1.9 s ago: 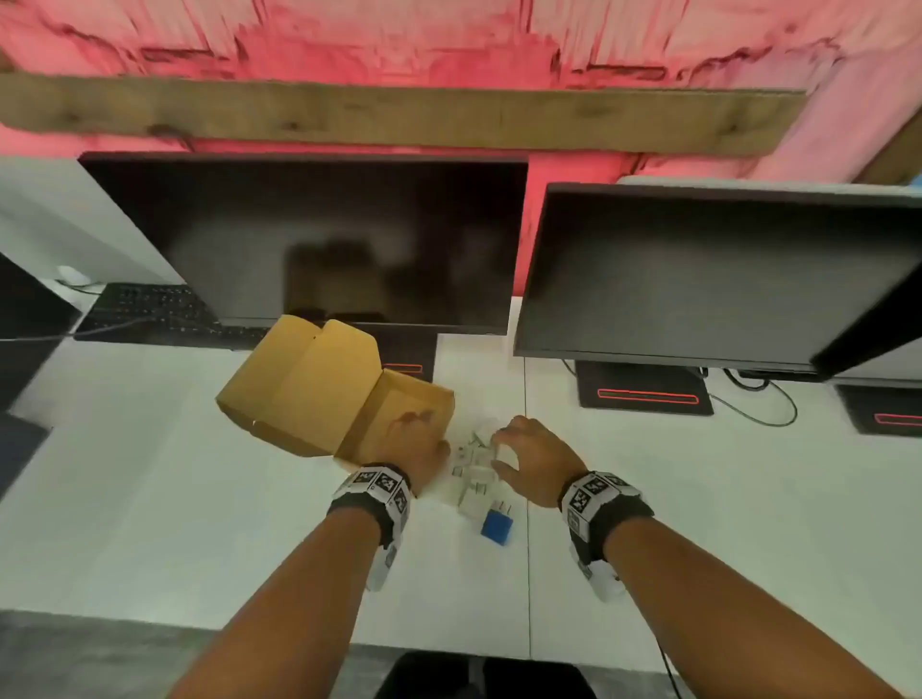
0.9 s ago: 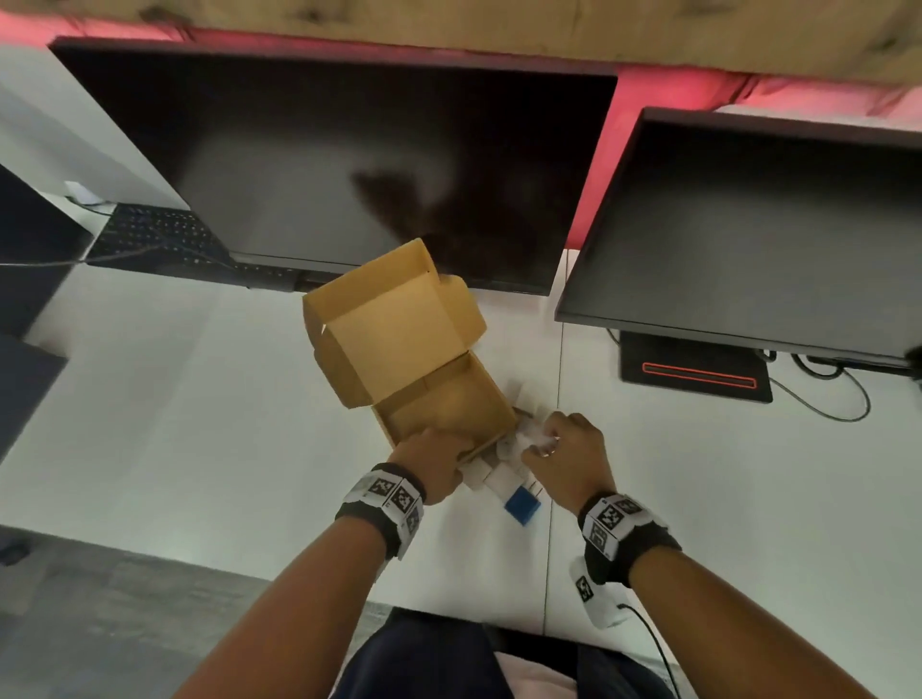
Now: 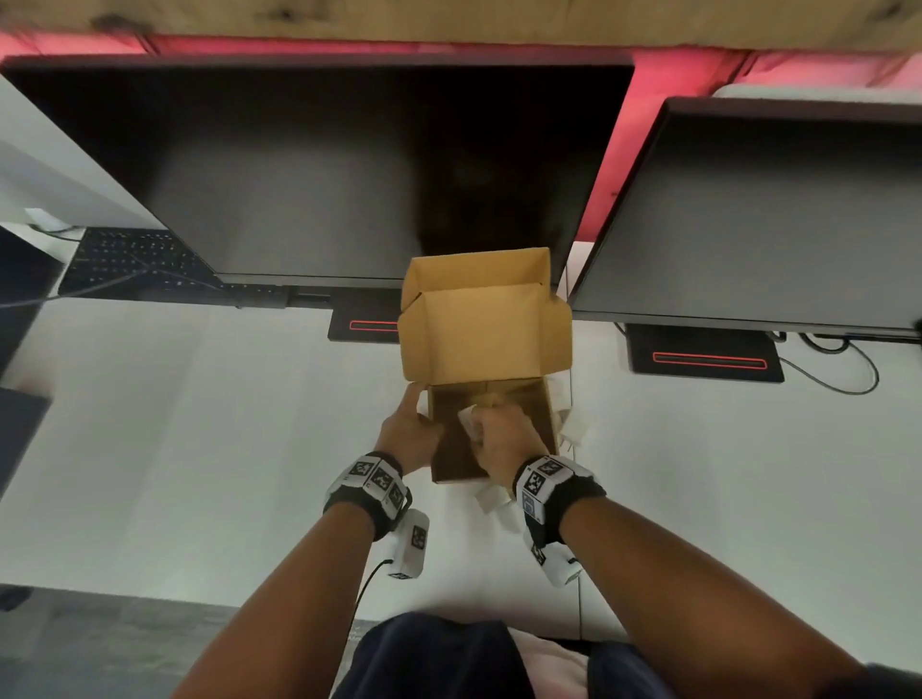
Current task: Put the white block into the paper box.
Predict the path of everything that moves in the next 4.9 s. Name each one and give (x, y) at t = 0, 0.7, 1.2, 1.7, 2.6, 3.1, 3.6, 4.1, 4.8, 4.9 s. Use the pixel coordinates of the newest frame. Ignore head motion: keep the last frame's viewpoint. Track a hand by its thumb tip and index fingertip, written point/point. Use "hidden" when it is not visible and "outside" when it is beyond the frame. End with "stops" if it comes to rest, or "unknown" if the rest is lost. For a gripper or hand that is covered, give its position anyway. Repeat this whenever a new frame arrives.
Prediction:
white block: (470, 421) (437, 413) stops
white block: hidden hidden (563, 394) (565, 398) (459, 414) (457, 406) stops
white block: (573, 427) (573, 427) (573, 427) (573, 427) (573, 427) (581, 428) (587, 430) (503, 417) (479, 400) (480, 399)
left hand: (437, 424)/(433, 382) (440, 420)/(430, 398) (425, 426)/(430, 405) (427, 423)/(434, 407) (425, 423)/(437, 408) (457, 411)/(426, 395) stops
right hand: (476, 440)/(476, 441) (499, 421)/(493, 415) (560, 414)/(571, 379) (558, 416)/(559, 383) (465, 430)/(466, 405) (510, 410)/(510, 405) (579, 446)/(589, 411) (507, 434)/(494, 402) (500, 420)/(490, 416) (500, 426)/(489, 417)

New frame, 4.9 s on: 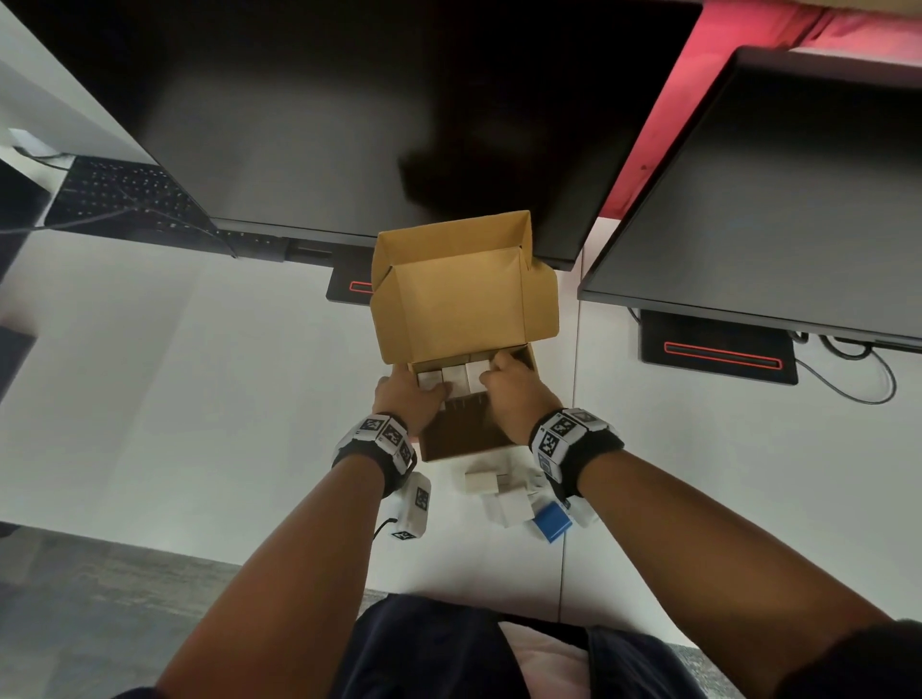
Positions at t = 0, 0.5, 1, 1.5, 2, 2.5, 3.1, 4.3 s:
white block: (481, 481) (479, 480) (476, 479) (488, 419) (499, 366) (504, 372) stops
larger white block: (516, 504) (516, 504) (516, 504) (516, 504) (516, 504) (516, 504) (492, 479) (442, 436)
left hand: (448, 382)/(423, 367) (462, 398)/(416, 368) (455, 398)/(416, 369) (454, 391)/(420, 372) (450, 389)/(423, 367) (433, 393)/(425, 373) (427, 395)/(418, 373) (425, 397)/(422, 371)
right hand: (497, 405)/(486, 394) (493, 487)/(487, 471) (484, 495)/(477, 476) (507, 384)/(503, 386) (505, 406)/(498, 392) (495, 475)/(495, 465) (483, 500)/(479, 464) (465, 433)/(453, 425)

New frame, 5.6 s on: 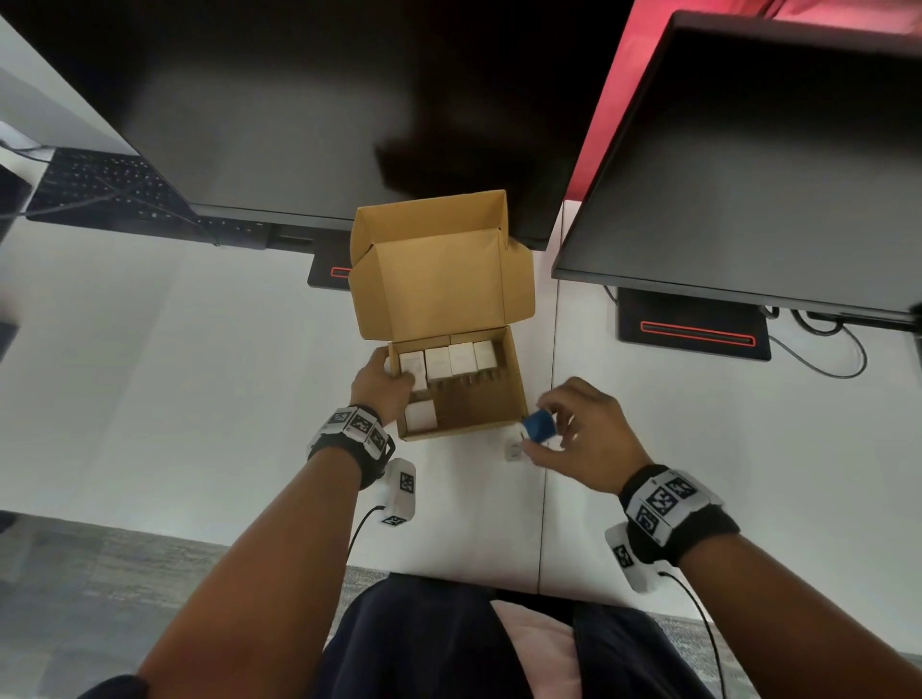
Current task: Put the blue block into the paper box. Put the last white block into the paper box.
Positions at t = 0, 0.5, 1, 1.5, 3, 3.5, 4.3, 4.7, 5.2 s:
blue block: (539, 425) (461, 403) (454, 405) (462, 410) stops
small white block: (514, 450) (514, 450) (514, 450) (521, 453) (488, 407) (491, 403) (495, 407) hidden hidden
right hand: (523, 453)/(536, 418) (455, 408)/(466, 391) (453, 404)/(465, 386) (508, 466)/(521, 454) (495, 395)/(497, 394) (514, 387)/(514, 396) (507, 396)/(503, 396) (471, 411)/(468, 405) (476, 409)/(455, 402)

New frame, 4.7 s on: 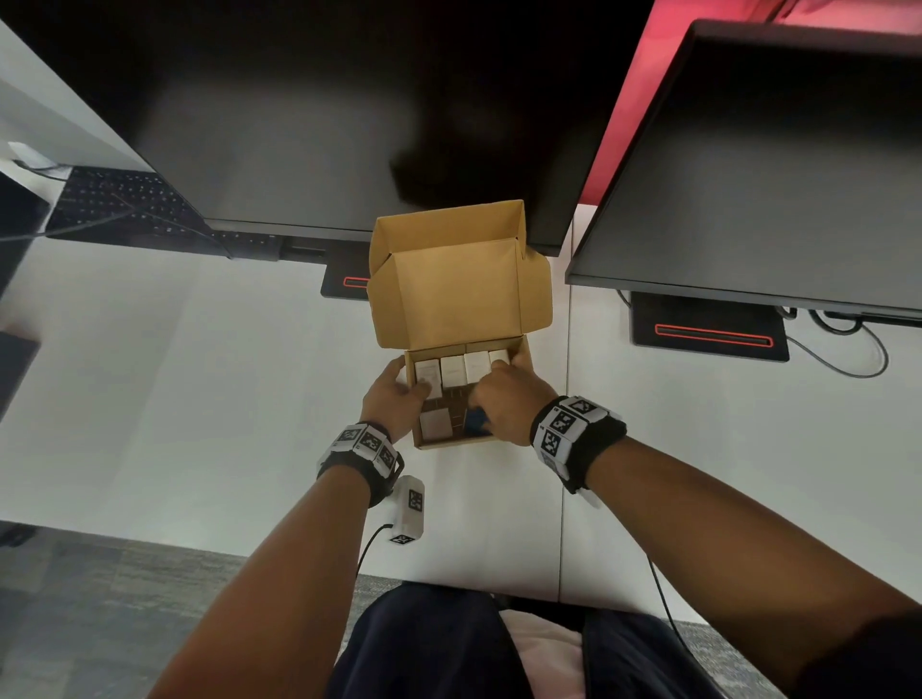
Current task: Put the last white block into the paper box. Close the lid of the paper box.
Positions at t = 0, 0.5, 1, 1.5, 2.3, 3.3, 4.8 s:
brown paper box: (461, 330) (461, 330) (461, 330) (461, 330) (481, 426) (511, 417) (530, 403)
left hand: (426, 383)/(415, 360) (430, 384)/(421, 360) (434, 380)/(425, 361) (389, 353)/(401, 328) (436, 394)/(431, 369) (459, 378)/(453, 372) (479, 404)/(458, 371)
right hand: (487, 419)/(484, 412) (492, 416)/(470, 409) (487, 426)/(483, 414) (572, 322)/(583, 337) (525, 410)/(534, 382) (552, 400)/(568, 401) (570, 441)/(571, 436)

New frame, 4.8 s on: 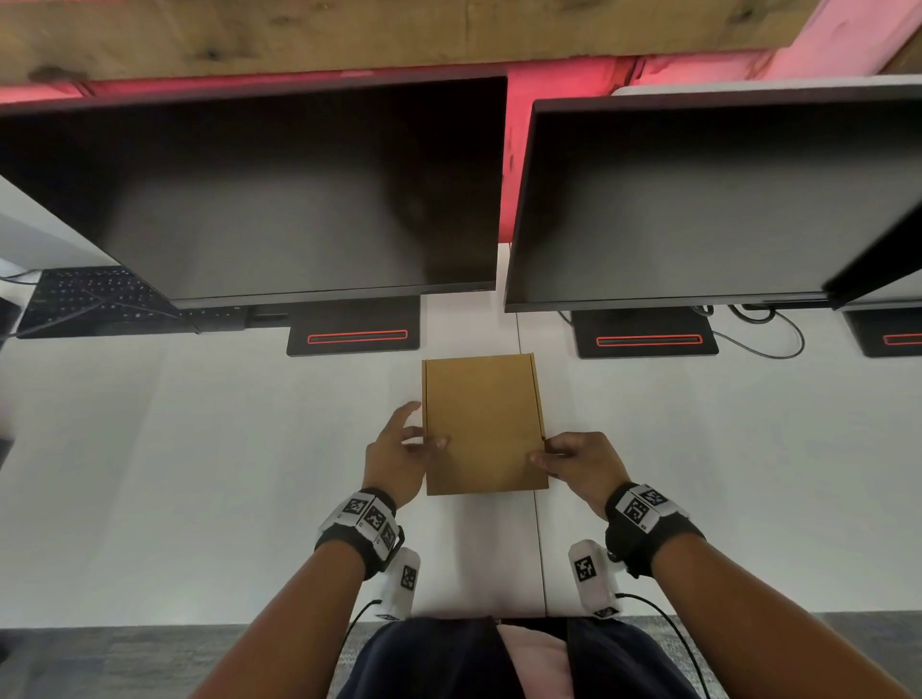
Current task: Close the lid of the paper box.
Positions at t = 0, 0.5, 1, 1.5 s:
brown paper box: (484, 424) (486, 415) (486, 414) (491, 399)
left hand: (443, 434)/(421, 406) (442, 434)/(443, 400) (442, 432)/(442, 399) (450, 445)/(453, 403)
right hand: (532, 456)/(533, 451) (539, 446)/(543, 441) (541, 448)/(542, 439) (534, 442)/(527, 411)

